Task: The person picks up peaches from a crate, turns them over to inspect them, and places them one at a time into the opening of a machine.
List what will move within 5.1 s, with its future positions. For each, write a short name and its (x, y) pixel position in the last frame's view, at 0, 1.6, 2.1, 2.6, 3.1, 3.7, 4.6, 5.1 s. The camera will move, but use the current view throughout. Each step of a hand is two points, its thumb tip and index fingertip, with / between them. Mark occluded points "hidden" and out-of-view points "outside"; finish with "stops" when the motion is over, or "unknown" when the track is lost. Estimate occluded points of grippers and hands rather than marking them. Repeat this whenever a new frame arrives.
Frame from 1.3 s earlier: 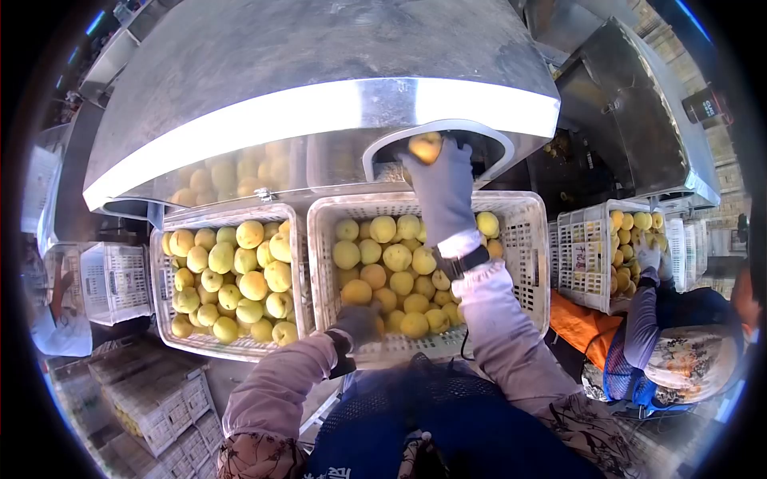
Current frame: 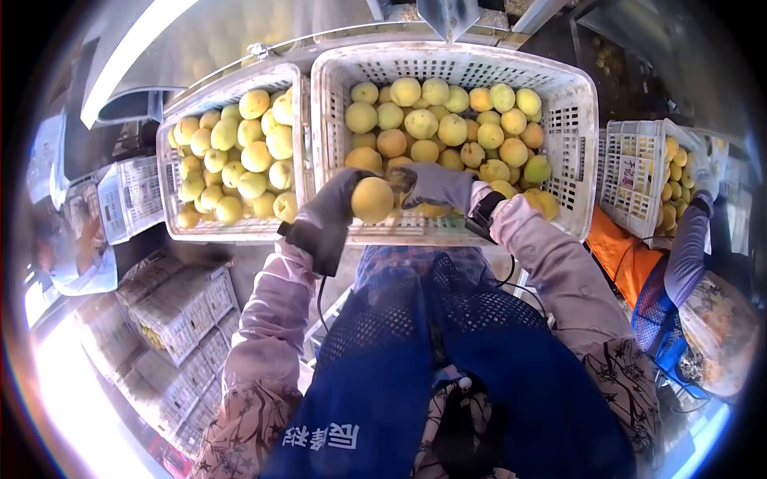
yellow peach: (373, 199) (355, 172) (366, 135) (429, 95) outside hidden hidden hidden
yellow peach: hidden hidden hidden hidden hidden hidden (468, 95) (463, 22)
yellow peach: hidden hidden hidden hidden hidden hidden (403, 123) (388, 76)
large golden peach: hidden hidden hidden hidden hidden hidden (395, 181) (380, 136)
left hand: (370, 195)/(378, 184) (363, 197)/(375, 110) (377, 150)/(356, 93) (425, 118)/(416, 67) (390, 157)/(357, 117) (430, 210)/(434, 176) (388, 126)/(421, 118) (381, 101)/(389, 74)
right hand: (402, 206)/(392, 179) (427, 20)/outside (400, 62)/outside (410, 120)/(454, 55) outside (497, 199)/(506, 183) (467, 105)/(473, 68) (435, 37)/(479, 9)

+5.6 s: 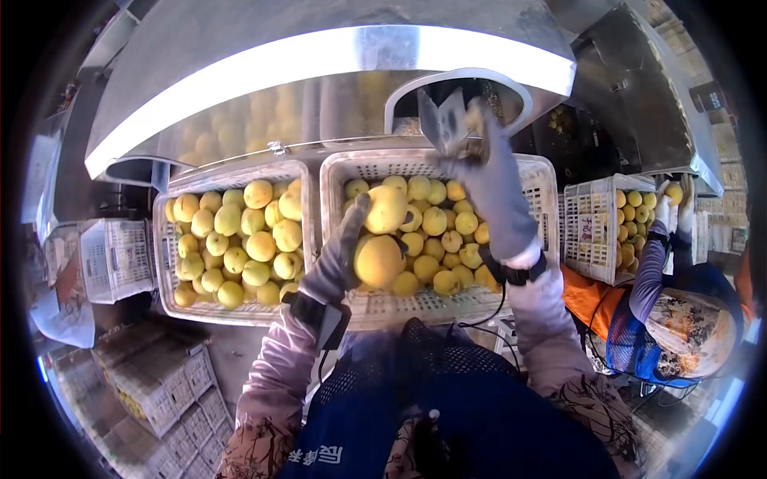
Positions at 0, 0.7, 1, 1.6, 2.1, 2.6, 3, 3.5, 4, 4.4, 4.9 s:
yellow peach: (385, 208) (431, 211) (451, 159) hidden hidden hidden hidden hidden hidden hidden hidden
large golden peach: (379, 260) (400, 268) (391, 258) (374, 255) (423, 215) (423, 190) (447, 128) hidden hidden hidden hidden
yellow peach: hidden hidden hidden hidden hidden hidden hidden hidden (468, 254) (469, 236) (454, 164)
yellow-orange peach: hidden hidden hidden hidden hidden hidden hidden hidden hidden (432, 244) (398, 217)
left hand: (380, 247)/(371, 200) (424, 221)/(427, 184) (408, 207)/(413, 170) (379, 243)/(380, 213) (404, 185)/(419, 180) (403, 209)/(408, 161) (375, 241)/(375, 240) (417, 272)/(422, 250) (439, 271)/(439, 261) (432, 249)/(445, 238) (401, 220)/(406, 197)
right hand: (425, 158)/(473, 107) (435, 238)/(445, 177) (434, 186)/(460, 130) (444, 119)/(489, 87) (449, 219)/(445, 187) (414, 219)/(428, 157) (417, 131)/(464, 110) (460, 244)/(476, 209) (468, 261)/(475, 242) (485, 242)/(475, 217) (439, 186)/(471, 142)

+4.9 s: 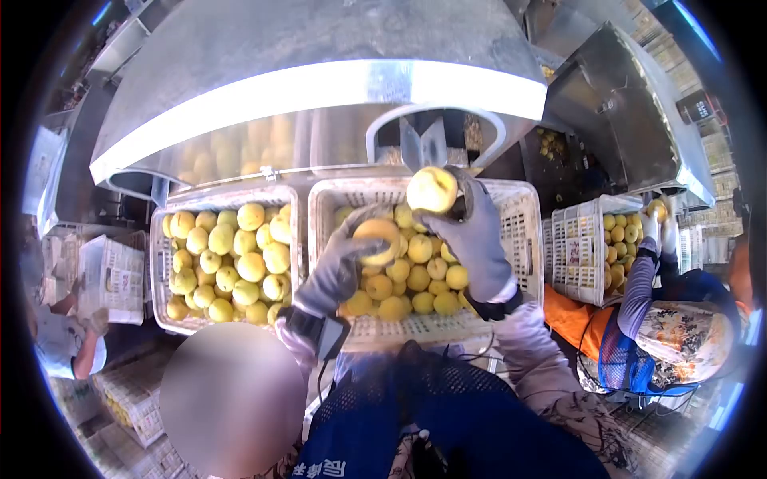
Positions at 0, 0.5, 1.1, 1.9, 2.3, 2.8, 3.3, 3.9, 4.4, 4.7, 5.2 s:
yellow peach: (431, 190) (438, 120) hidden hidden hidden hidden hidden hidden hidden hidden hidden
yellow-orange peach: (376, 241) (352, 270) (417, 232) (429, 112) hidden hidden hidden hidden hidden hidden hidden
yellow peach: hidden hidden hidden hidden (452, 275) (447, 253) (425, 166) hidden hidden hidden hidden
yellow-green peach: hidden hidden hidden hidden hidden (415, 252) (364, 225) (365, 234) (416, 220) (416, 174) (430, 159)
left hand: (379, 243)/(385, 222) (351, 280)/(353, 260) (404, 240)/(414, 216) (389, 283)/(373, 264) (402, 279)/(407, 261) (416, 253)/(414, 226) (358, 237)/(366, 215) (354, 229)/(367, 217) (414, 233)/(410, 195) (395, 222)/(375, 191) (405, 183)/(402, 163)
right hand: (416, 212)/(448, 169) (411, 126)/(443, 115) (409, 256)/(424, 214) (417, 134)/(455, 111) (442, 289)/(457, 264) (458, 252)/(447, 235) (408, 179)/(443, 139) (413, 212)/(447, 150) (411, 248)/(432, 195) (427, 187)/(439, 162) (427, 175)/(447, 140)

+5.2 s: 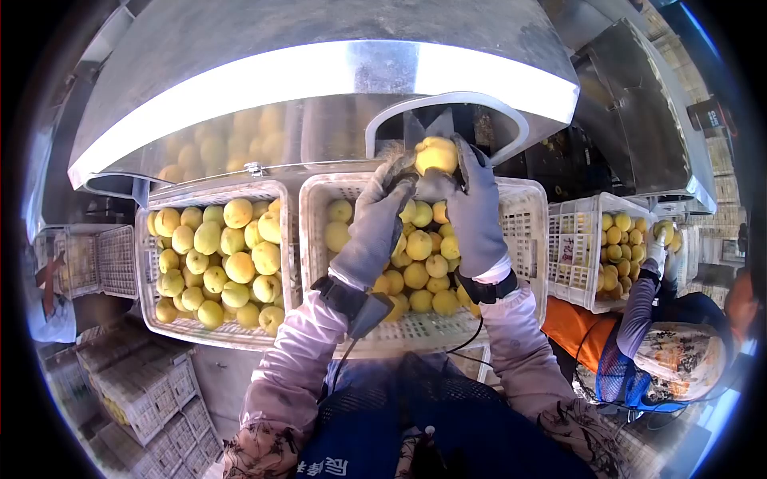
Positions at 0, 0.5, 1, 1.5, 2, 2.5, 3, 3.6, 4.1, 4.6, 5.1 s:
yellow-green peach: (436, 157) (441, 153) (432, 132) hidden hidden hidden hidden hidden hidden hidden hidden
yellow peach: hidden hidden hidden hidden (462, 245) (481, 247) (440, 148) hidden hidden hidden hidden
yellow-orange peach: hidden hidden hidden hidden hidden (417, 248) (340, 290) (326, 269) (388, 250) (427, 210) (430, 127)
yellow peach: hidden hidden hidden hidden hidden (401, 277) (340, 338) (326, 322) (373, 316) (398, 276) (364, 285)
left hand: (408, 183)/(405, 159) (411, 176)/(417, 155) (349, 255)/(351, 243) (390, 274)/(389, 242) (410, 255)/(424, 230) (426, 255)/(417, 229) (349, 330)/(349, 301) (321, 306)/(320, 282) (383, 264)/(395, 247) (395, 225)/(395, 213) (371, 262)/(375, 243)
right hand: (433, 174)/(456, 136) (420, 174)/(453, 126) (418, 140)/(443, 117) (463, 264)/(474, 232) (455, 250)/(459, 232) (487, 255)/(475, 226) (414, 158)/(457, 124) (435, 137)/(468, 109) (392, 289)/(410, 216) (405, 242)/(443, 173) (405, 133)/(449, 106)

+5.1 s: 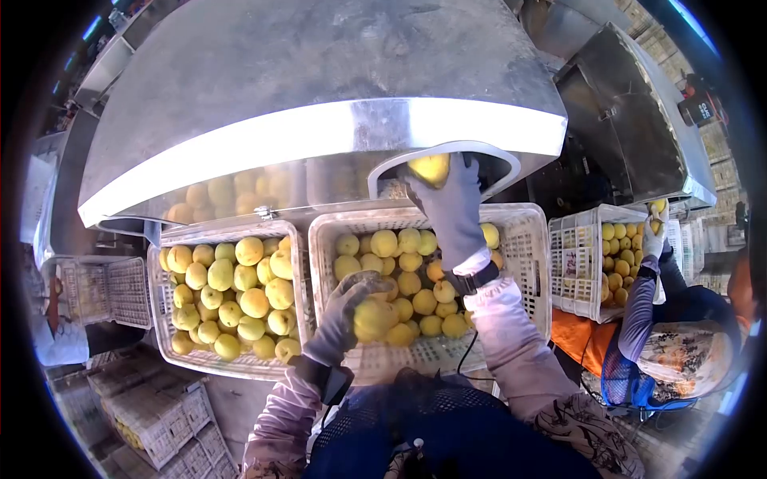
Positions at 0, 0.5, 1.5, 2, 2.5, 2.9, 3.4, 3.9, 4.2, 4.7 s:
yellow peach: (374, 319) (386, 275) hidden hidden hidden hidden hidden hidden hidden hidden
orange-tinted peach: (494, 326) (494, 326) (488, 323) (485, 322) (525, 304) (530, 300) (472, 304) (436, 193) (436, 162) hidden
large golden peach: hidden hidden hidden hidden hidden hidden (417, 270) (340, 320) (335, 321) (393, 285)
yellow-green peach: hidden hidden hidden hidden hidden hidden (411, 320) (342, 363) (336, 365) (370, 348)
left hand: (380, 297)/(382, 279) (381, 284)/(372, 249) (370, 320)/(377, 297) (453, 305)/(455, 277) (490, 291)/(493, 274) (469, 300)/(471, 280) (417, 281)/(424, 261) (331, 327)/(349, 312) (319, 326)/(343, 313) (387, 329)/(381, 278)
right hand: (404, 173)/(444, 143) (397, 298)/(402, 241) (420, 148)/(446, 131) (477, 341)/(487, 317) (538, 284)/(501, 293) (526, 302)/(510, 276) (454, 313)/(460, 257) (409, 199)/(441, 161) (411, 151)/(438, 131) (400, 313)/(411, 242)

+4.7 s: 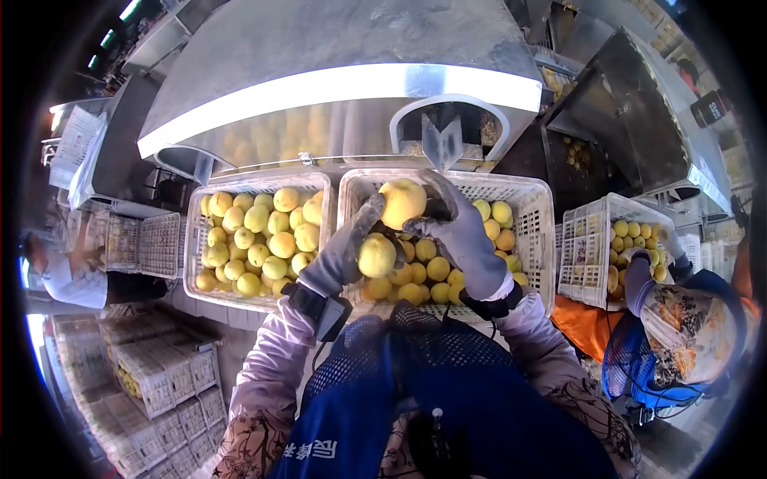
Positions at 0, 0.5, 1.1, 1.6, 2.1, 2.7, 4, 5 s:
large golden peach: (401, 202) (443, 150) hidden hidden hidden hidden hidden hidden
yellow-green peach: (376, 255) (397, 222) (355, 237) (405, 213) (443, 152) hidden hidden hidden
pale yellow peach: hidden hidden hidden hidden hidden hidden (436, 204) (364, 218)
yellow peach: hidden hidden hidden hidden hidden hidden (429, 244) (353, 269)
left hand: (393, 238)/(393, 196) (403, 178)/(408, 159) (366, 228)/(368, 197) (410, 218)/(408, 187) (374, 249)/(379, 233) (409, 229)/(392, 204) (442, 194)/(447, 191) (361, 226)/(368, 193)
right hand: (404, 224)/(420, 174) (420, 167)/(452, 133) (429, 134)/(453, 113) (395, 234)/(417, 182) (430, 162)/(457, 130) (476, 232)/(495, 216) (458, 219)/(472, 185) (372, 228)/(383, 178)

